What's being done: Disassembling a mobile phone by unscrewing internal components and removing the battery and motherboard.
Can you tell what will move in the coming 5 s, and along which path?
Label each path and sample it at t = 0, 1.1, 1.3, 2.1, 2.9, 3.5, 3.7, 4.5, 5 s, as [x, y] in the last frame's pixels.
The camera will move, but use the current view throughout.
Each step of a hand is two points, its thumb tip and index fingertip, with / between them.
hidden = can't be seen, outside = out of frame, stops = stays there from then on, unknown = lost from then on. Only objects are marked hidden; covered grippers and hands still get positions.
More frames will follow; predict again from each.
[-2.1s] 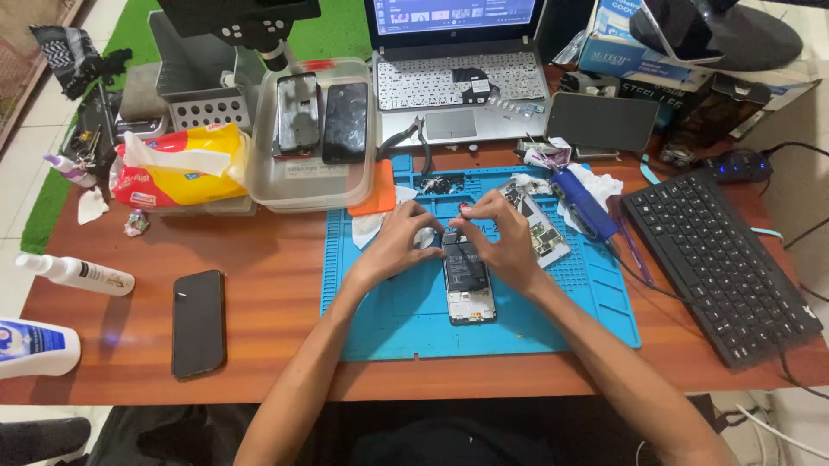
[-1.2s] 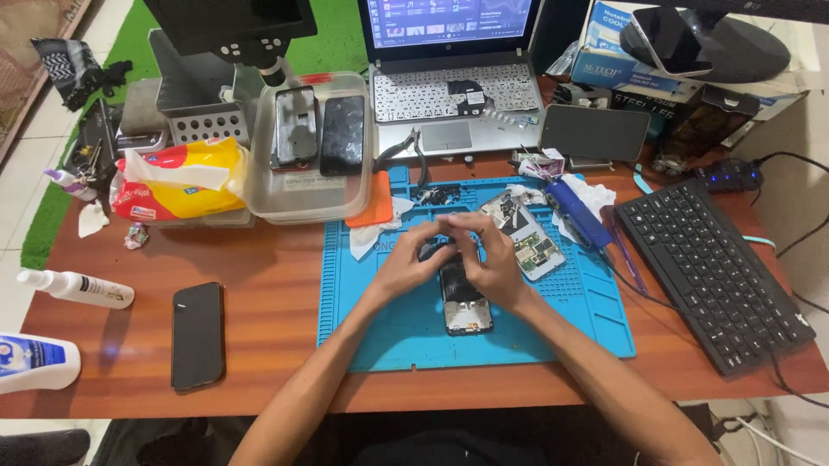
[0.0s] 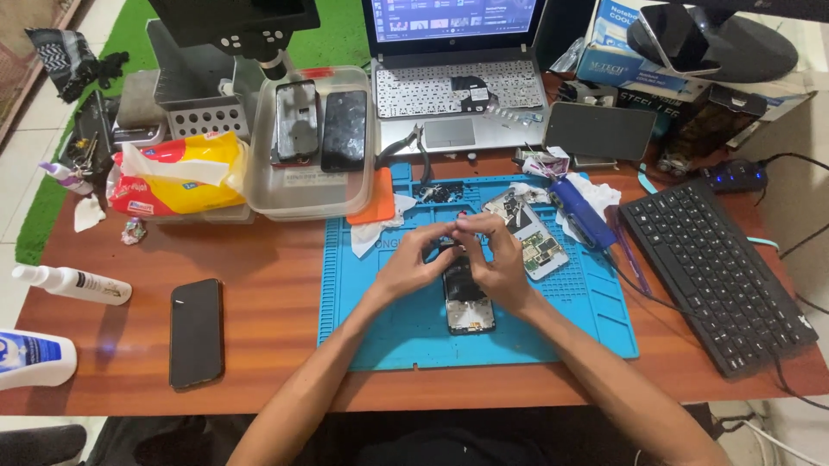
precision screwdriver: [457, 227] [457, 223] [459, 224] [495, 183] [510, 173] [458, 221] [451, 225] stops
left hand: [462, 248]/[467, 236] [426, 241]/[456, 223] [414, 235]/[449, 210] [407, 221]/[433, 207] [424, 227]/[447, 220] [409, 222]/[435, 211] [406, 219]/[431, 209] [400, 216]/[425, 205] [417, 230]/[427, 228]
right hand: [462, 232]/[459, 223] [462, 228]/[458, 221] [461, 233]/[460, 222] [481, 208]/[476, 184] [508, 199]/[503, 179] [452, 240]/[446, 214] [449, 245]/[442, 220] [446, 245]/[450, 213] [454, 232]/[455, 221]

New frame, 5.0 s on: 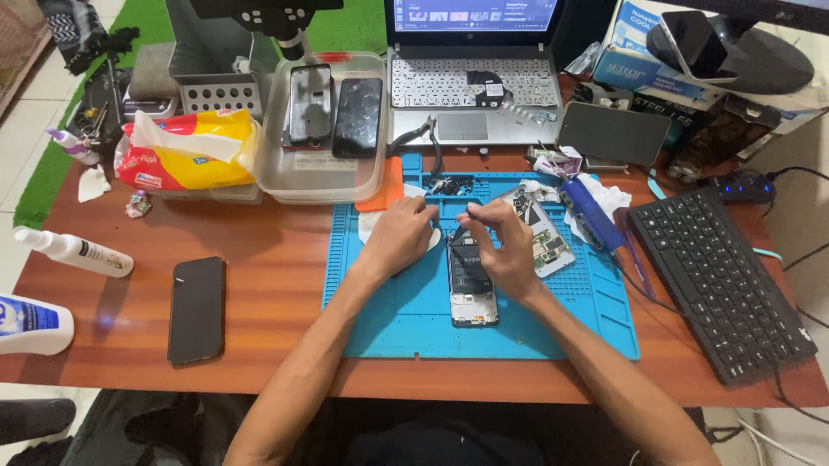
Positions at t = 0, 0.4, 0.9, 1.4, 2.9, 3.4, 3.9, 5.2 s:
precision screwdriver: [465, 219] [461, 224] [458, 226] [460, 225] [499, 181] [522, 169] [510, 181] [482, 231]
left hand: [426, 220]/[435, 218] [431, 221]/[435, 221] [430, 221]/[437, 219] [431, 221]/[438, 217] [430, 224]/[437, 219] [430, 225]/[438, 219] [434, 228]/[441, 221] [469, 262]/[450, 239]
right hand: [465, 222]/[467, 210] [463, 226]/[465, 214] [454, 236]/[454, 226] [451, 235]/[460, 212] [484, 205]/[486, 189] [516, 193]/[518, 176] [513, 204]/[512, 201] [475, 257]/[487, 238]

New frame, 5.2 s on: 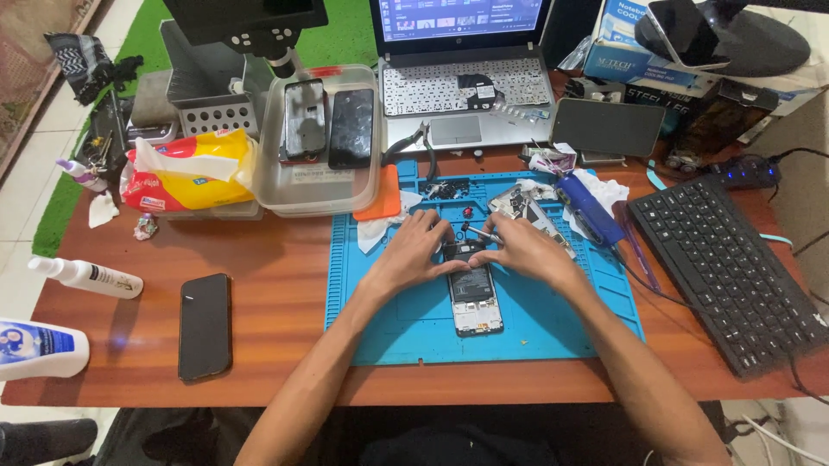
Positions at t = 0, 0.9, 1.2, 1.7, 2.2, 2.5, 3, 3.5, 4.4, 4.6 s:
opened smartphone with exposed battery: [473, 287] [473, 288] [473, 286] [445, 233] [449, 238] [449, 239] [454, 237] [455, 238] [450, 248] [454, 248]
precision screwdriver: [479, 233] [485, 229] [487, 227] [498, 214] [504, 222] [496, 236] [481, 255] stops
black motherboard cover: [465, 247] [465, 247] [464, 246] [446, 210] [455, 219] [454, 223] [462, 220] [466, 227] hidden hidden
left hand: [468, 265]/[448, 243] [469, 265]/[449, 243] [469, 267]/[449, 246] [448, 225]/[435, 207] [454, 235]/[445, 217] [461, 235]/[456, 215] [472, 242]/[475, 213] [470, 245]/[476, 211] [469, 249]/[477, 221] [474, 249]/[483, 223]
right hand: [474, 259]/[486, 239] [475, 259]/[488, 237] [472, 259]/[485, 234] [475, 218]/[484, 206] [479, 220]/[489, 209] [477, 225]/[478, 214] [471, 235]/[469, 221] [464, 240]/[465, 221] [462, 241]/[469, 225] [462, 242]/[475, 228]

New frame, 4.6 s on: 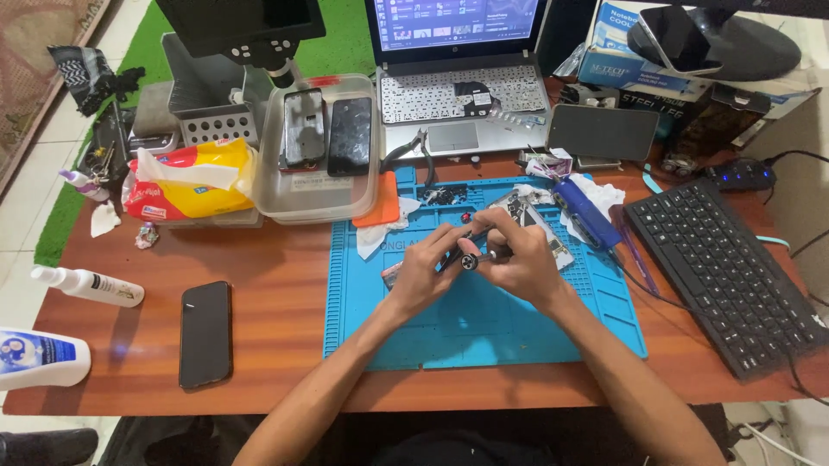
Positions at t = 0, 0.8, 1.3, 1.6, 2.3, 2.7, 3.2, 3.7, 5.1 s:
opened smartphone with exposed battery: [452, 254] [453, 235] [452, 238] [449, 236] [439, 250] [442, 259] [448, 263] [448, 266] [437, 259]
precision screwdriver: [477, 260] [473, 271] [491, 219] [495, 225] [494, 232] [486, 241] [471, 248] [478, 244] [508, 184]
black motherboard cover: hidden [462, 215] [457, 213] [451, 208] [445, 209] [452, 222] [455, 225] [459, 228] [446, 215]
left hand: [472, 254]/[481, 228] [458, 239]/[464, 221] [466, 240]/[468, 212] [463, 237]/[467, 202] [449, 243]/[454, 231] [454, 267]/[467, 239] [466, 272]/[476, 227] [464, 276]/[479, 249] [439, 258]/[462, 242]
right hand: [460, 247]/[473, 233] [459, 252]/[472, 259] [485, 220]/[482, 213] [486, 216]/[475, 218] [470, 219]/[467, 201] [469, 232]/[465, 213] [463, 243]/[463, 218] [470, 247]/[464, 220] [507, 191]/[493, 181]

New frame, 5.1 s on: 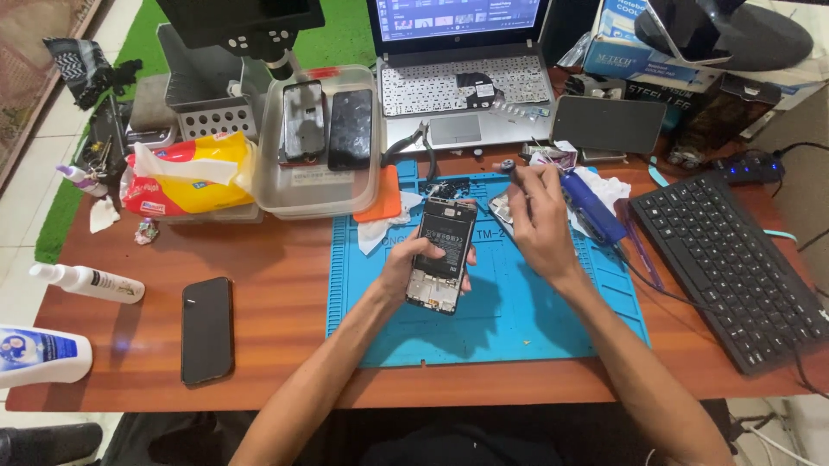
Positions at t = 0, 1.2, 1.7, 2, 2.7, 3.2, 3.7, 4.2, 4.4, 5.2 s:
opened smartphone with exposed battery: [440, 255] [437, 241] [437, 245] [437, 246] [444, 249] [452, 264] [454, 266] [445, 257] [445, 257] [446, 266]
precision screwdriver: [513, 179] [529, 203] [520, 201] [524, 199] [518, 213] [567, 185] [508, 192] [488, 217] stops
black motherboard cover: [449, 211] [442, 203] [444, 204] [446, 202] [454, 208] [470, 225] [472, 229] [465, 225] [464, 225] [469, 234]
left hand: [443, 255]/[466, 238] [456, 236]/[459, 216] [450, 229]/[450, 225] [447, 229]/[453, 229] [458, 237]/[461, 233] [466, 261]/[478, 251] [467, 263]/[479, 254] [468, 267]/[481, 237] [465, 267]/[480, 238] [461, 277]/[480, 250]
right hand: [512, 185]/[497, 176] [495, 196]/[507, 194] [512, 196]/[517, 192] [518, 198]/[516, 191] [493, 208]/[510, 208] [561, 193]/[556, 180] [509, 198]/[498, 192] [466, 228]/[472, 209] [466, 232]/[470, 213] [463, 241]/[469, 222]

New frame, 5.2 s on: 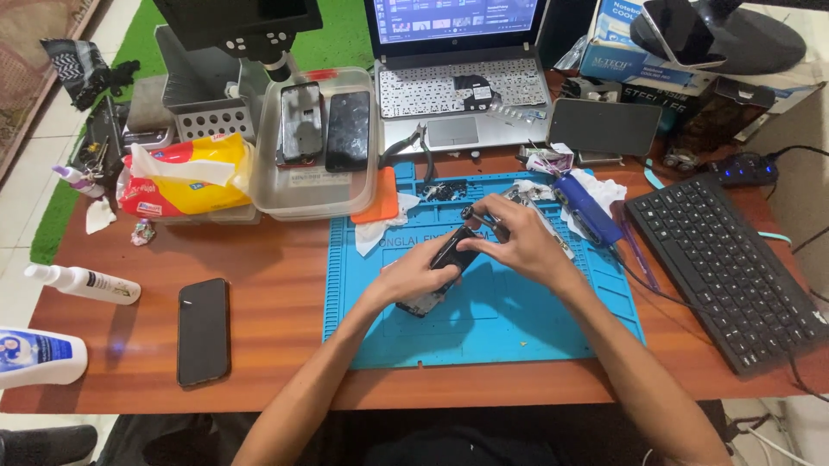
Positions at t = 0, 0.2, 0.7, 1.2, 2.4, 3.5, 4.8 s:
precision screwdriver: [486, 220] [486, 219] [486, 220] [479, 230] [482, 223] [536, 201] [526, 196]
black motherboard cover: [466, 236] [468, 241] [465, 236] [460, 231] [466, 222] [520, 203] [518, 222]
left hand: [458, 279]/[477, 252] [458, 277]/[478, 248] [457, 279]/[476, 249] [464, 278]/[461, 223] [463, 283]/[465, 224] [454, 257]/[462, 229] [450, 258]/[466, 228]
right hand: [460, 243]/[467, 223] [463, 247]/[468, 229] [469, 235]/[471, 225] [464, 237]/[458, 216] [472, 229]/[469, 218] [534, 213]/[534, 217] [509, 209]/[506, 201]

